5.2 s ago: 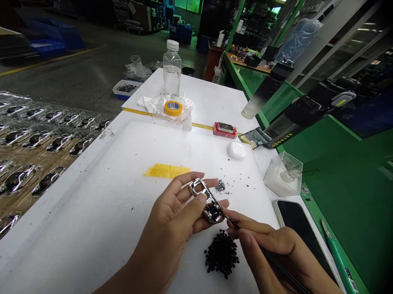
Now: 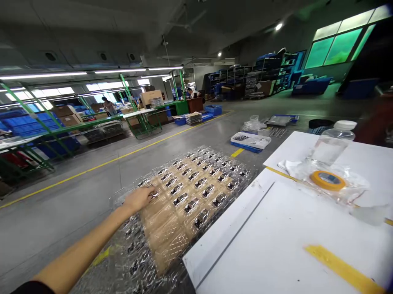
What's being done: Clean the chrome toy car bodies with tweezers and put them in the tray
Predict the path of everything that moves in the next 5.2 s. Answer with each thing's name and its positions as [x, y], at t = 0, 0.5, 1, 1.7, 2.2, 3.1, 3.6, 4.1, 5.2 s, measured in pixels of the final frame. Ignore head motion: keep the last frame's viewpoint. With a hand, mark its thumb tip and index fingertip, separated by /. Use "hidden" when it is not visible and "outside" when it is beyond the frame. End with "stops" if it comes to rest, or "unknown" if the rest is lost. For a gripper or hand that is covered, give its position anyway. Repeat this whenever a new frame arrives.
chrome toy car body: [152, 194] [161, 192] outside outside outside outside outside outside outside
left hand: [159, 197]/[158, 192] [164, 185]/[164, 179] unknown

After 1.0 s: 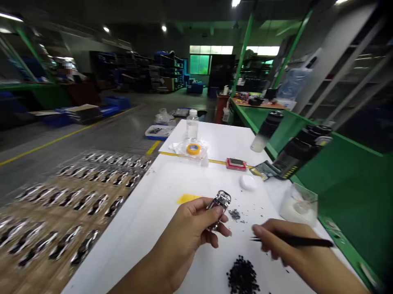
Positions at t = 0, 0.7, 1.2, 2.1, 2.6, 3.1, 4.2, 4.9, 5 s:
chrome toy car body: [218, 209] [217, 223] [209, 213] [220, 219] [226, 225] [229, 229] [231, 220] [228, 223] [228, 223]
black tweezers: [294, 241] [278, 237] [278, 238] [257, 251] [253, 253] [284, 252] [289, 247] stops
left hand: [227, 207]/[227, 215] [225, 211]/[216, 206] [217, 209]/[217, 208] [233, 221]/[233, 221] [234, 218]/[241, 229] [237, 221]/[248, 232] [239, 236]/[245, 229] [235, 239]/[241, 232] [235, 238]/[241, 231]
right hand: [257, 234]/[268, 250] [246, 219]/[251, 232] [245, 218]/[251, 235] [246, 245]/[244, 242] [242, 254]/[239, 251] [253, 232]/[264, 247] [262, 237]/[269, 248] stops

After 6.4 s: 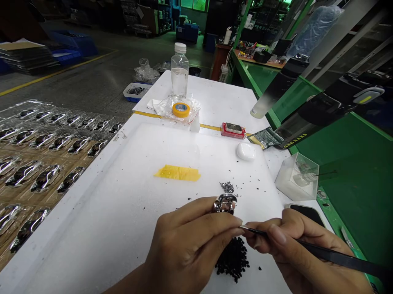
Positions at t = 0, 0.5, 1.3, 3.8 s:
black tweezers: [313, 249] [313, 250] [311, 250] [236, 167]
right hand: [265, 227]/[274, 244] [267, 231]/[275, 244] [264, 225]/[275, 238] [200, 170]/[217, 179]

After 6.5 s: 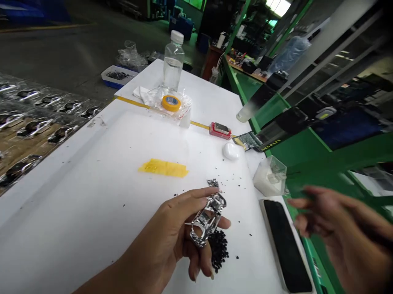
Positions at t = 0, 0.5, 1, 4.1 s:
black tweezers: [356, 220] [303, 183] [338, 266] [259, 221]
thin metal rod: hidden hidden [248, 212] [300, 170]
left hand: [207, 194]/[219, 192] [206, 193]/[206, 186] [203, 193]/[206, 187] unknown
right hand: [306, 195]/[301, 188] [296, 164]/[295, 165] [271, 219]/[286, 193] [227, 209]/[233, 220]

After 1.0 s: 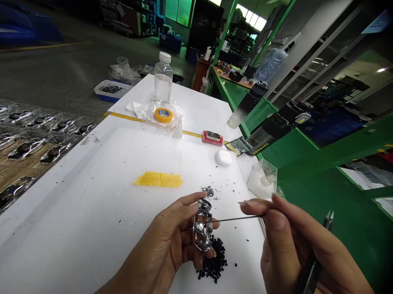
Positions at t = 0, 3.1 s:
black tweezers: [316, 261] [253, 225]
thin metal rod: [236, 218] [285, 173]
right hand: [260, 223]/[270, 197] [222, 216]/[229, 227]

